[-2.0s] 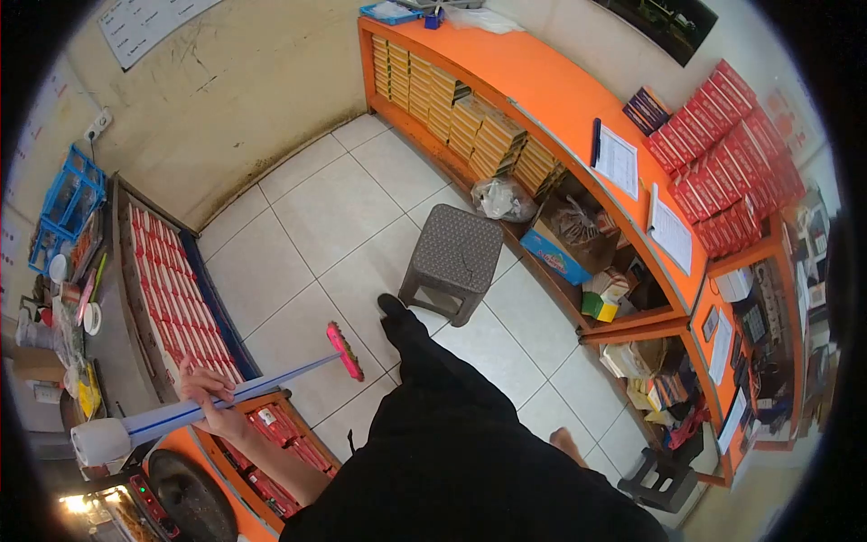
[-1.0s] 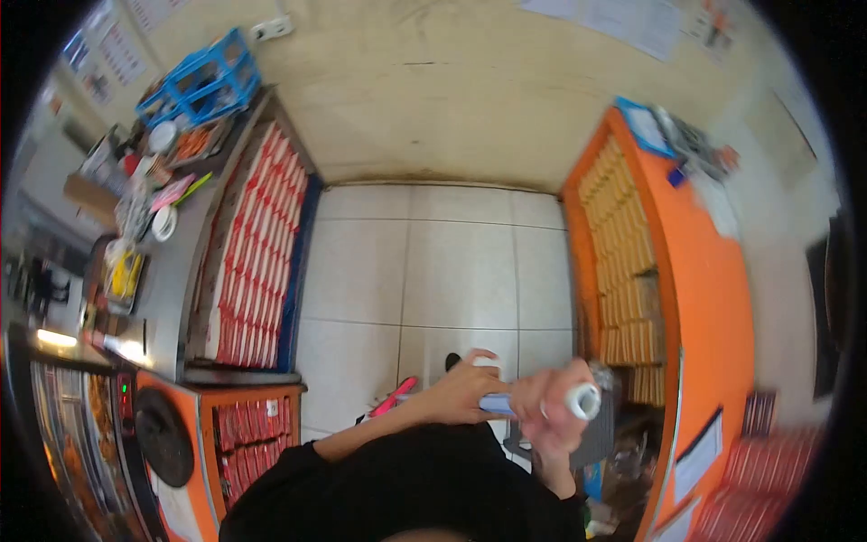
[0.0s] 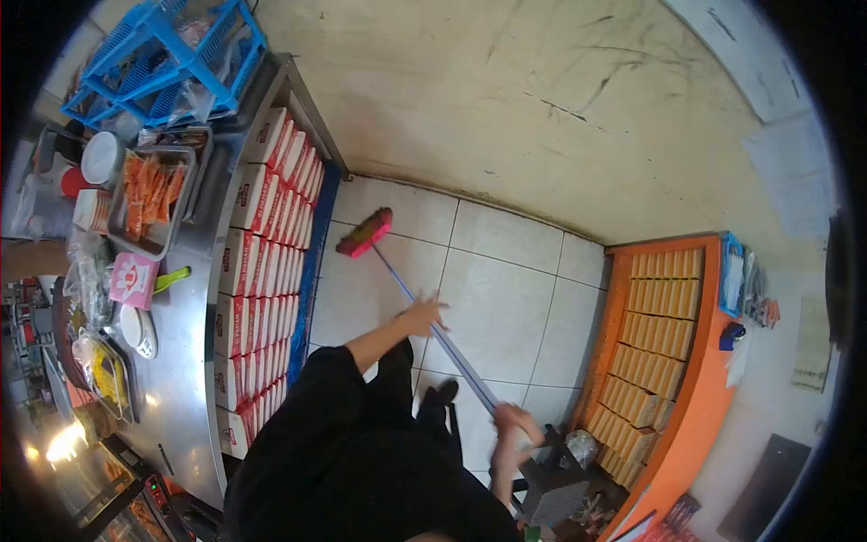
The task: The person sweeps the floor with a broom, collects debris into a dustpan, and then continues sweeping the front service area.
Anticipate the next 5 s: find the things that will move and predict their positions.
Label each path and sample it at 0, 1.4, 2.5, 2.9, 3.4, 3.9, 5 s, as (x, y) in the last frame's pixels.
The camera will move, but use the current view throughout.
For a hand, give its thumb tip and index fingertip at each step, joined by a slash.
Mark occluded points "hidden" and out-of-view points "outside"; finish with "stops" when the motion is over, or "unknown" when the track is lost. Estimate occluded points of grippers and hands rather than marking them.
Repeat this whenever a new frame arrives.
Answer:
broom with pink head and pale blue handle: (431, 325) (381, 335) (354, 352) (343, 419) (372, 534) outside (475, 515)
left hand: (444, 333)/(439, 325) (398, 330)/(391, 318) (366, 355)/(363, 351) (350, 401)/(353, 397) (383, 522)/(372, 516) (398, 535)/(391, 525) (448, 513)/(440, 494)
right hand: (510, 411)/(503, 416) (396, 440)/(394, 446) (383, 455)/(381, 469) (365, 511)/(368, 522) outside outside outside

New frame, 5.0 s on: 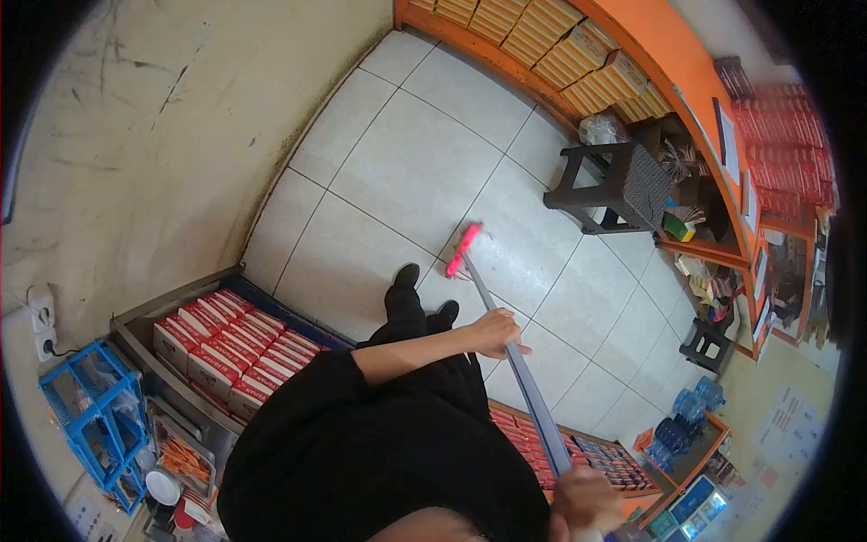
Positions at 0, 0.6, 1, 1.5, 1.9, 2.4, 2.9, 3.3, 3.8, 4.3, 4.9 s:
broom with pink head and pale blue handle: (508, 341) (461, 231) (548, 202) (582, 143) (555, 28) (555, 10) (520, 9) (603, 70) (617, 130) (663, 300) (663, 264)
left hand: (524, 347)/(498, 342) (459, 240)/(451, 241) (529, 226)/(517, 228) (551, 182)/(545, 176) (534, 75)/(530, 69) (551, 68)/(530, 66) (506, 48)/(496, 46) (576, 120)/(570, 117) (584, 151)/(581, 147) (611, 310)/(612, 309) (612, 270)/(612, 268)
right hand: (552, 493)/(563, 501) (533, 309)/(547, 327) (691, 338)/(697, 343) (673, 141)/(689, 160) (667, 40)/(674, 51) outside (583, 7)/(594, 11) (673, 35)/(683, 46) (665, 167)/(671, 177) (728, 382)/(724, 393) (724, 321)/(724, 332)

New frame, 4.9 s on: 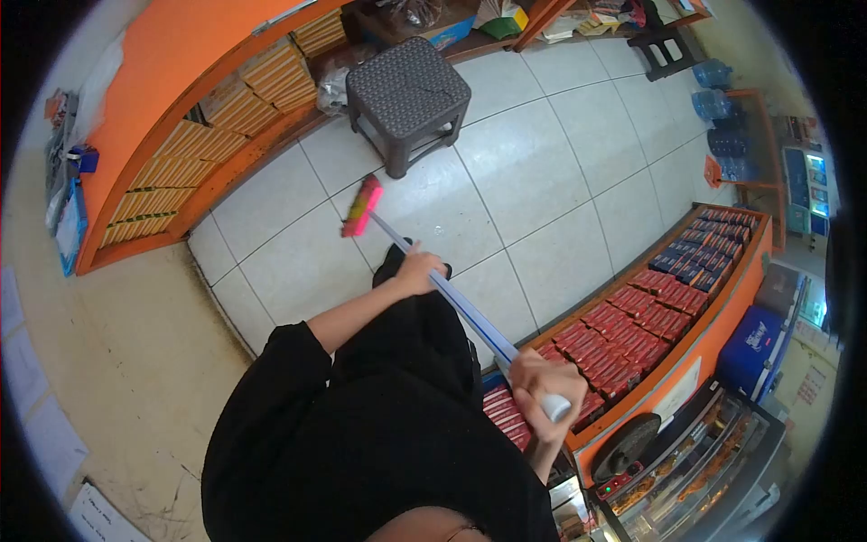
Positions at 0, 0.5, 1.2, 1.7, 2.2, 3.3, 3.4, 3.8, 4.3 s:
broom with pink head and pale blue handle: (436, 278) (568, 291) (649, 324) (469, 370) (604, 386) (637, 357) (591, 371) (612, 376) (536, 415)
left hand: (438, 277)/(435, 276) (536, 283)/(534, 284) (629, 296)/(619, 304) (457, 334)/(453, 339) (605, 344)/(595, 349) (617, 329)/(613, 333) (568, 344)/(563, 345) (601, 341)/(599, 340) (522, 386)/(518, 388)
right hand: (515, 390)/(529, 402) (705, 365)/(700, 369) (732, 422)/(730, 415) (560, 412)/(567, 409) (681, 490)/(691, 477) (731, 379)/(731, 371) (683, 382)/(686, 375) (687, 413)/(690, 406) (612, 416)/(616, 412)

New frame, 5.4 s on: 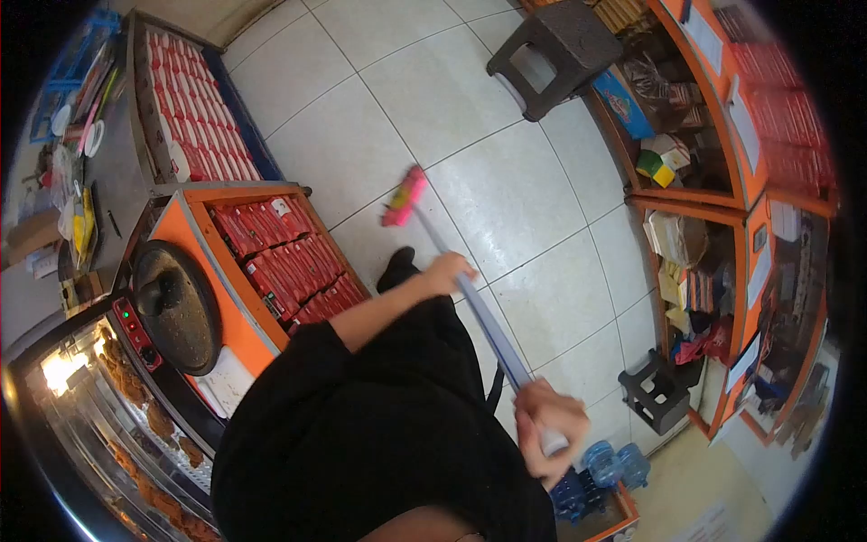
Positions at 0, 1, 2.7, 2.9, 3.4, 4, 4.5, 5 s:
broom with pink head and pale blue handle: (466, 286) (499, 374) (549, 394) (540, 395) (616, 416) (632, 331) (609, 194) (689, 282)
left hand: (473, 276)/(459, 277) (497, 359)/(496, 356) (539, 366)/(536, 365) (532, 351)/(523, 354) (604, 386)/(595, 385) (601, 340)/(590, 331) (575, 197)/(572, 193) (650, 304)/(632, 296)
right hand: (518, 413)/(525, 424) (569, 532)/(571, 527) (608, 471)/(611, 479) (582, 479)/(586, 482) (656, 527)/(658, 520) (692, 426)/(687, 436) (669, 312)/(669, 324) (779, 353)/(763, 370)

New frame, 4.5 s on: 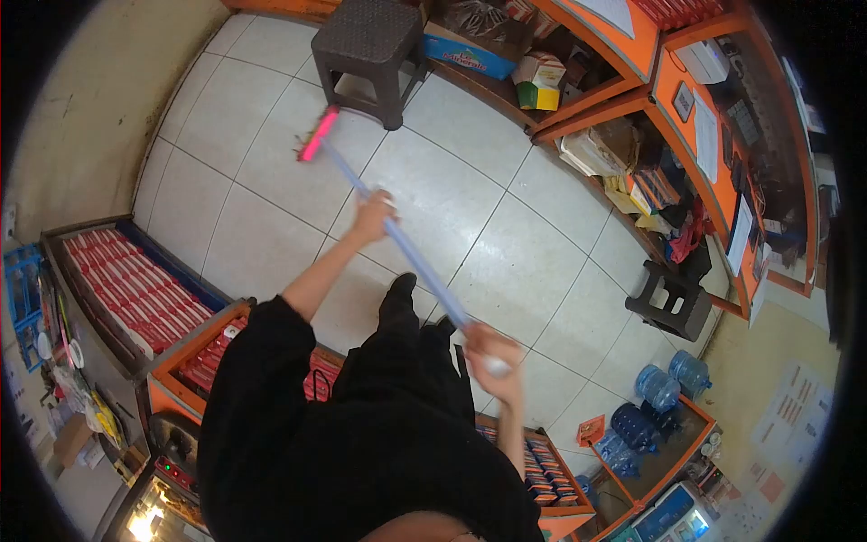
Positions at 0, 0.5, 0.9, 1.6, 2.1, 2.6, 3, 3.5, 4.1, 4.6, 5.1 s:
broom with pink head and pale blue handle: (392, 228) (520, 281) (595, 175) (598, 13) (588, 9) (466, 24) (496, 0) (525, 62) (562, 104) (663, 222) (545, 154)
left hand: (401, 224)/(397, 222) (530, 293)/(505, 294) (595, 216)/(567, 222) (592, 76)/(574, 82) (581, 66)/(559, 70) (462, 67)/(450, 69) (503, 55)/(486, 59) (507, 125)/(502, 123) (531, 131)/(521, 124) (628, 253)/(614, 242) (523, 173)/(512, 173)
right hand: (472, 354)/(484, 363) (622, 429)/(608, 441) unknown

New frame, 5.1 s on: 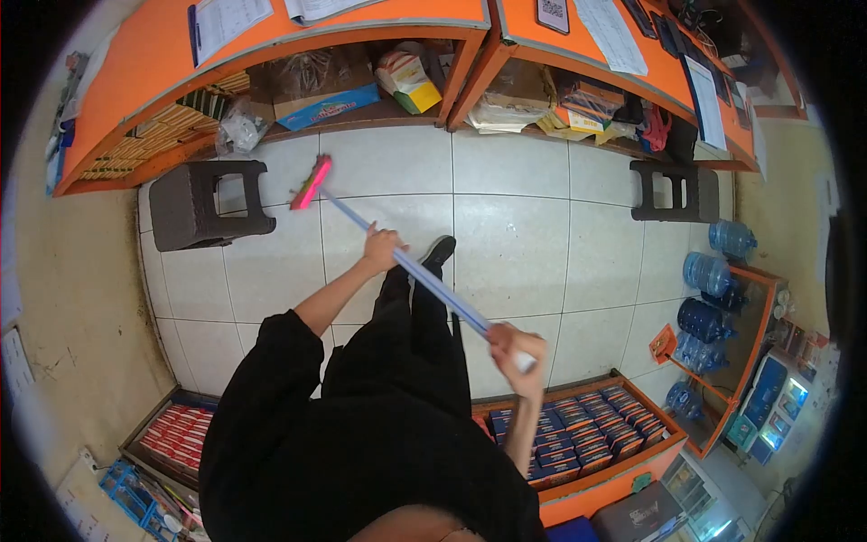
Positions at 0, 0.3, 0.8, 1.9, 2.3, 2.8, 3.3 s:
broom with pink head and pale blue handle: (400, 256) (481, 314) (527, 296) (579, 211) (705, 216) (666, 202) (714, 267)
left hand: (414, 246)/(406, 250) (490, 302)/(477, 306) (501, 284)/(498, 282) (541, 208)/(538, 207) (669, 234)/(668, 233) (627, 207)/(626, 208) (686, 263)/(686, 263)
right hand: (502, 352)/(512, 361) (538, 444)/(551, 459) (628, 392)/(630, 398) (673, 276)/(681, 279) (780, 257)/(781, 270) (736, 264)/(742, 273) (750, 324)/(752, 332)

